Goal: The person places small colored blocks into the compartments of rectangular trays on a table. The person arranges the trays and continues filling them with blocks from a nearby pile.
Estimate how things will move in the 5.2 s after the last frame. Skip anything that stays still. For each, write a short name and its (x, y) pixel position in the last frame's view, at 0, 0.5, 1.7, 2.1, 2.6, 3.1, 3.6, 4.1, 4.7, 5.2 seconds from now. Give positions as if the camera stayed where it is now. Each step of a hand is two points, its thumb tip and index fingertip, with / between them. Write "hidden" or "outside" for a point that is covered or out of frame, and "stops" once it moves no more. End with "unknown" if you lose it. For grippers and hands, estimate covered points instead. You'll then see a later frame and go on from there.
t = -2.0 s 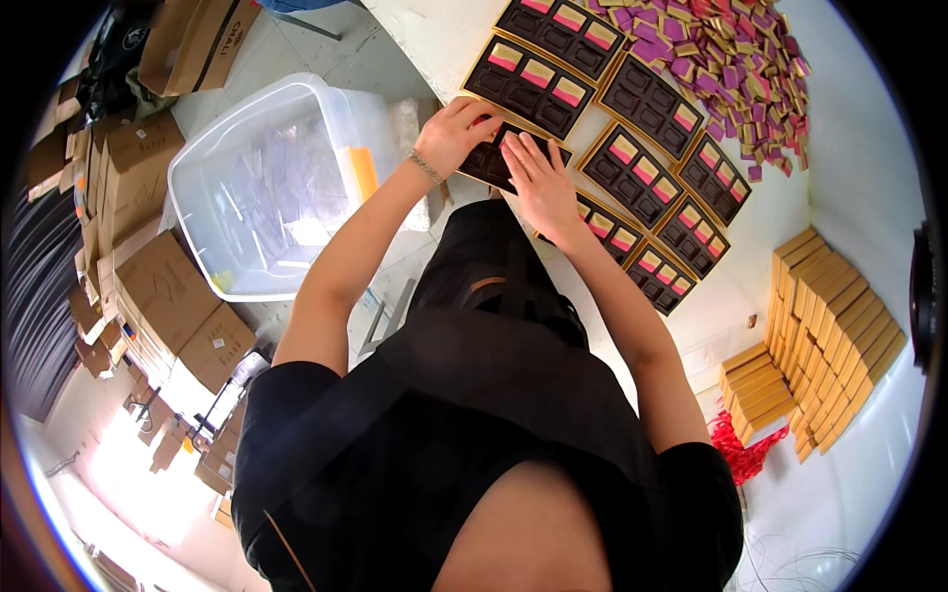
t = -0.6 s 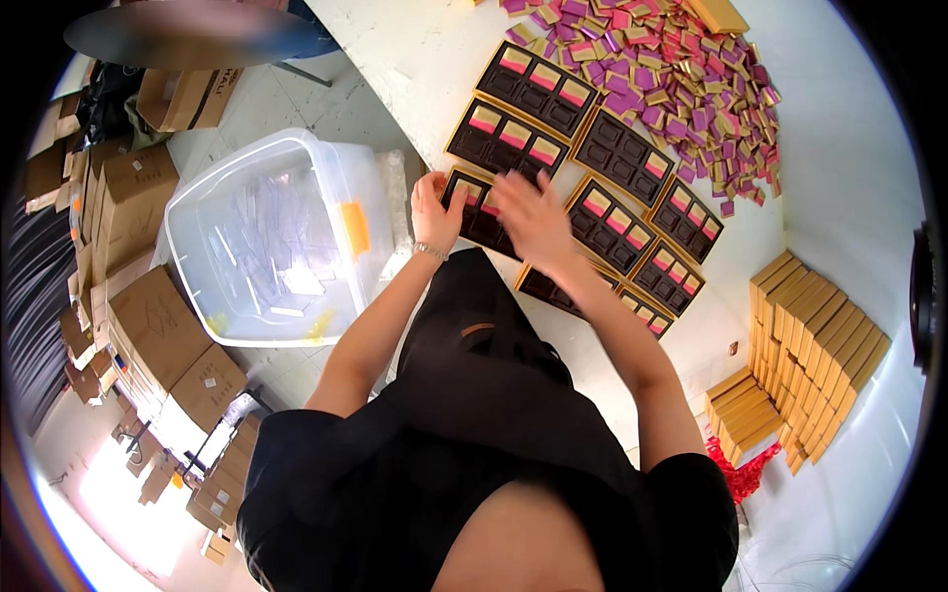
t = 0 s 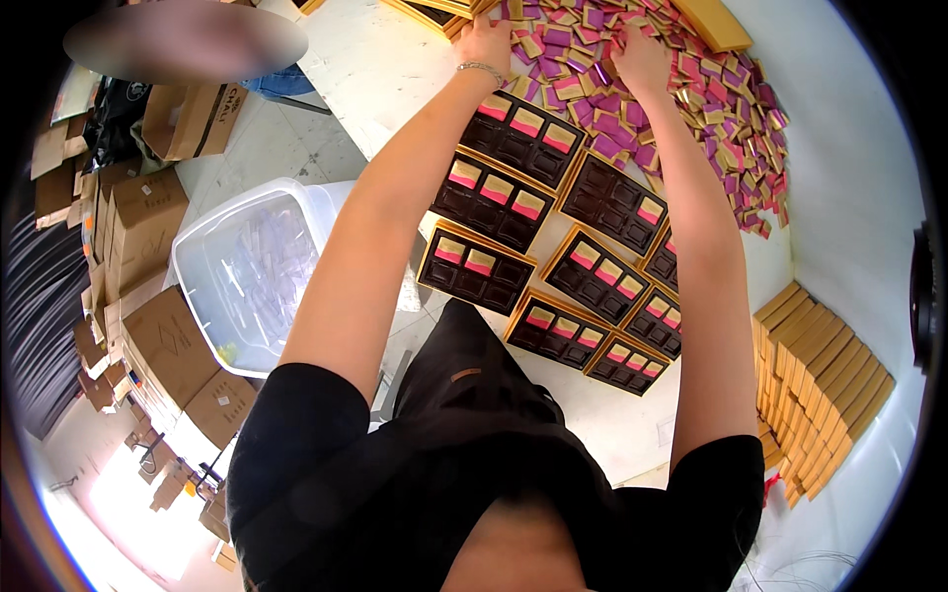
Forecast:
pink and gold block: (618, 41) (662, 100) (643, 244) (632, 290) (669, 255) (554, 284) (533, 277) hidden hidden (514, 271)
left hand: (513, 50)/(514, 28) (528, 49)/(529, 28) (604, 220)/(632, 190) (601, 221)/(629, 183) (557, 157)/(574, 112) (534, 277)/(539, 259) (517, 281)/(527, 262) (503, 287)/(523, 265) (520, 288)/(537, 242) (611, 106)/(618, 86)
right hand: (621, 48)/(632, 36) (665, 78)/(656, 67) (657, 240)/(651, 228) (645, 299)/(648, 286) (684, 257)/(683, 238) (571, 278)/(570, 267) (549, 321)/(540, 318) (558, 322)/(556, 313) (654, 183)/(658, 171) (625, 123)/(635, 117)

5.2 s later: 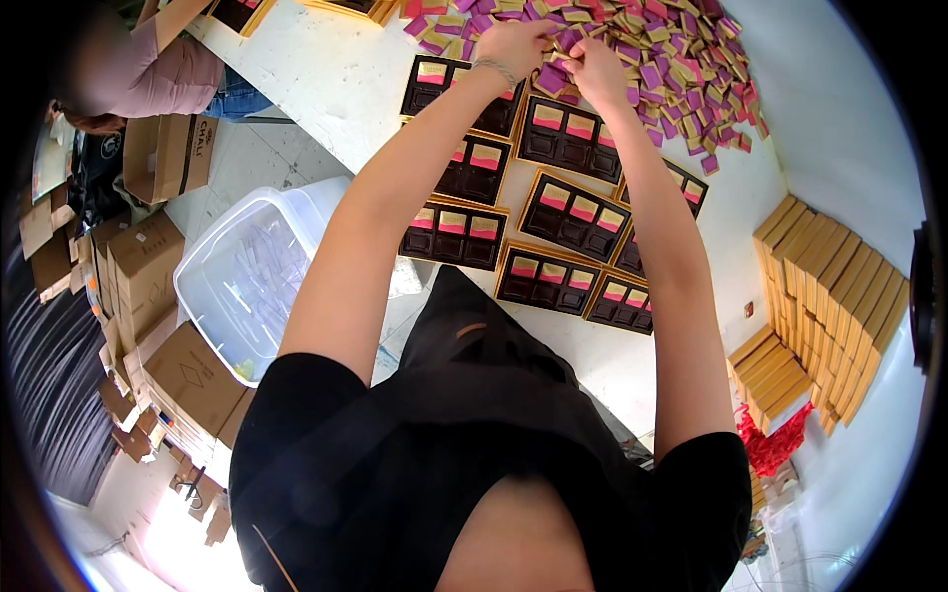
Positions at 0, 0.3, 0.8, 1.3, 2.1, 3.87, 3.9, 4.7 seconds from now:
purple and gold block: hidden (429, 71) (409, 105) hidden hidden (423, 106) stops
purple and gold block: (567, 62) (520, 90) (488, 97) (458, 106) hidden hidden hidden hidden
left hand: (542, 46)/(544, 25) (449, 75)/(446, 65) (425, 95)/(418, 94) (459, 100)/(446, 89) (463, 115)/(466, 89) (423, 86)/(407, 86) (425, 87)/(407, 86) (535, 56)/(526, 40)
right hand: (563, 60)/(570, 51) (529, 82)/(520, 69) (465, 79)/(474, 77) (543, 58)/(543, 58) (555, 74)/(564, 58) (443, 150)/(453, 104) (445, 151)/(455, 104) (554, 80)/(565, 70)

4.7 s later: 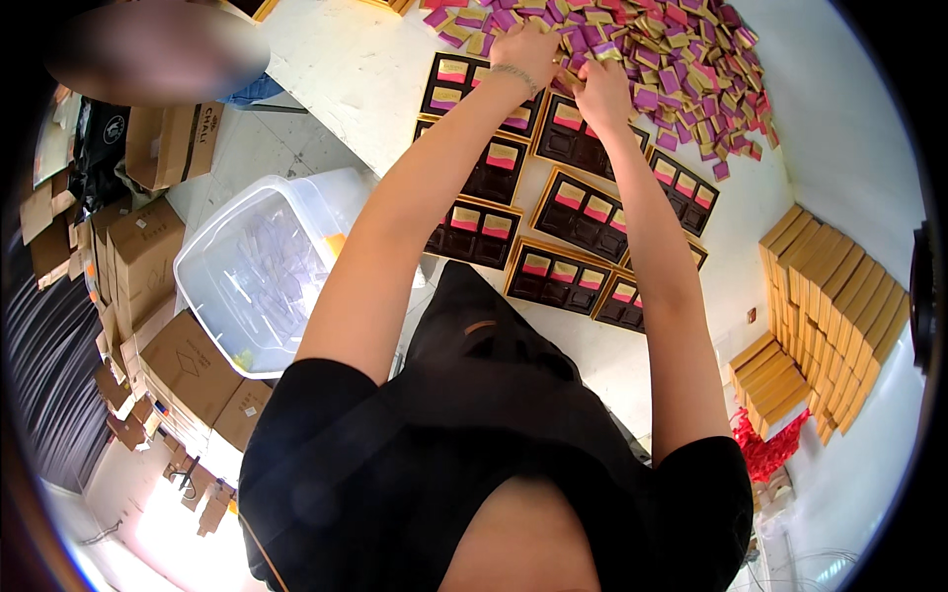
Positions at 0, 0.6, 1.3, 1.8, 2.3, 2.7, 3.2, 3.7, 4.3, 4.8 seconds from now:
purple and gold block: (570, 80) (590, 146) (591, 153) stops
purple and gold block: hidden hidden hidden hidden hidden (604, 135) hidden hidden (621, 170) (621, 170)
purple and gold block: hidden hidden hidden hidden (653, 120) (653, 172) (656, 195) stops
purple and gold block: hidden hidden hidden hidden hidden hidden hidden hidden (679, 76) (713, 188)
left hand: (558, 56)/(550, 40) (574, 153)/(559, 142) (571, 195)/(569, 144) (580, 140)/(586, 100) (565, 57)/(564, 47) (594, 122)/(598, 108) (613, 159)/(626, 161) (595, 218)/(614, 179) (631, 82)/(645, 70) (659, 138)/(666, 124)
right hand: (575, 81)/(586, 72) (595, 150)/(600, 140) (579, 187)/(589, 157) (637, 127)/(640, 108) (657, 119)/(658, 100) (645, 164)/(653, 162) (654, 184)/(664, 185) (625, 214)/(647, 192) (669, 78)/(676, 65) (709, 182)/(709, 178)

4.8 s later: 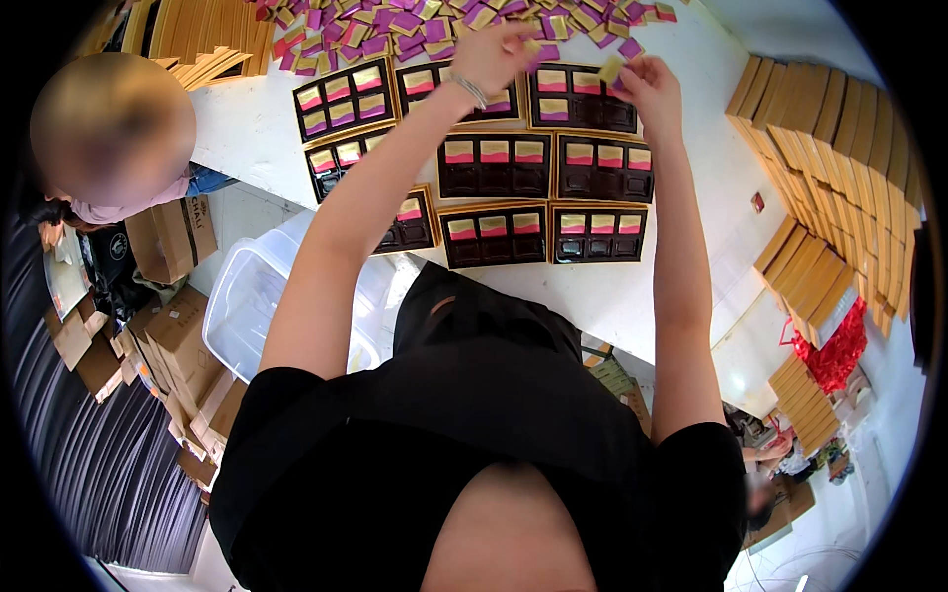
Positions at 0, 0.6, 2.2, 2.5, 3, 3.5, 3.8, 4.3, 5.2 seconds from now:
purple and gold block: (533, 52) hidden (586, 111) stops
purple and gold block: (613, 70) (617, 115) stops
purple and gold block: hidden hidden hidden hidden hidden (592, 184) hidden hidden (611, 183)
left hand: (531, 49)/(533, 32) (585, 121)/(596, 103) (501, 32)/(494, 21) (582, 162)/(593, 150) (578, 173)/(586, 143) (587, 168)/(581, 146) (564, 165)/(560, 149) (574, 189)/(580, 170) (554, 20)/(555, 8)
right hand: (618, 67)/(617, 63) (629, 122)/(637, 114) (651, 175)/(645, 168) (654, 180)/(651, 173) (630, 201)/(626, 196) (619, 191)/(626, 174) (627, 179)/(632, 171) (603, 207)/(609, 182) (615, 22)/(614, 8)

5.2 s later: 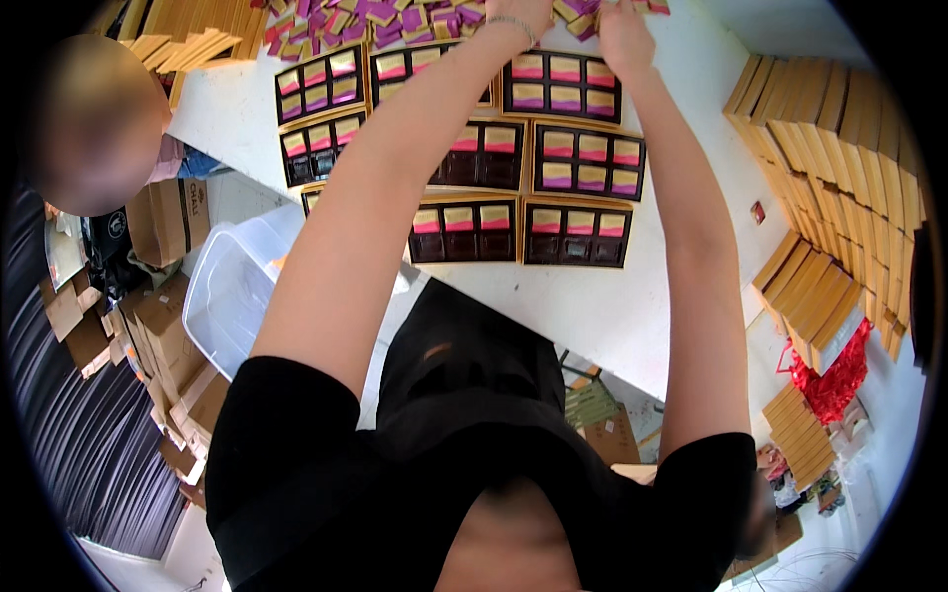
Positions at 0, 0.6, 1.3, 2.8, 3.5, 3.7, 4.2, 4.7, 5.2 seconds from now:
purple and gold block: hidden hidden hidden hidden hidden hidden (497, 11) (509, 7) (365, 129)
left hand: (534, 9)/outside (455, 174)/(453, 160) (464, 209)/(466, 174) (431, 164)/(433, 157) (345, 157)/(339, 149) (351, 159)/(347, 148) (386, 161)/(367, 124) (475, 10)/outside (293, 140)/(293, 134)
right hand: (602, 14)/(600, 1) (505, 173)/(517, 158) (485, 207)/(496, 177) outside (423, 207)/(420, 165) (427, 217)/(425, 166) (495, 24)/outside (507, 4)/outside (365, 125)/(368, 121)

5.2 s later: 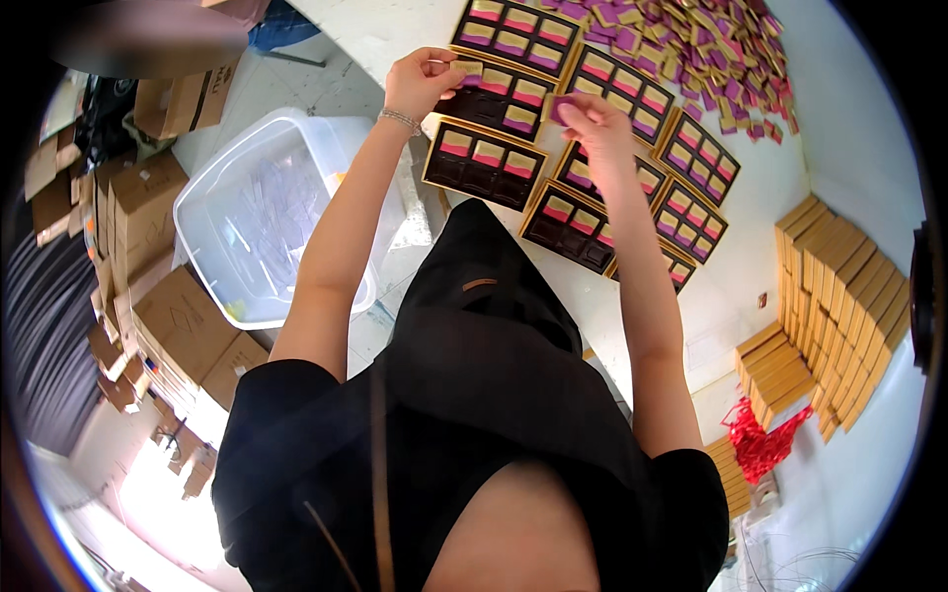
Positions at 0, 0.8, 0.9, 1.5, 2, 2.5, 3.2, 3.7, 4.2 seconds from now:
purple and gold block: (467, 71) (456, 99) stops
purple and gold block: (564, 110) (498, 110) (498, 109) (493, 109) stops
purple and gold block: hidden hidden hidden hidden (648, 63) (579, 72) (440, 181) (449, 170) (451, 170)
purple and gold block: hidden hidden hidden hidden hidden (594, 83) (485, 180) stops
left hand: (467, 67)/(461, 60) (458, 94)/(434, 84) (462, 92)/(440, 85) (470, 96)/(437, 86) (476, 109)/(437, 81) (498, 83)/(491, 66) (460, 188)/(455, 179) (456, 161)/(438, 153) (448, 164)/(438, 155)
right hand: (566, 106)/(562, 101) (511, 124)/(502, 113) (510, 125)/(501, 113) (471, 146)/(487, 111) (642, 71)/(652, 51) (602, 70)/(591, 59) (490, 184)/(498, 173) (472, 228)/(477, 187) (658, 36)/(677, 14)

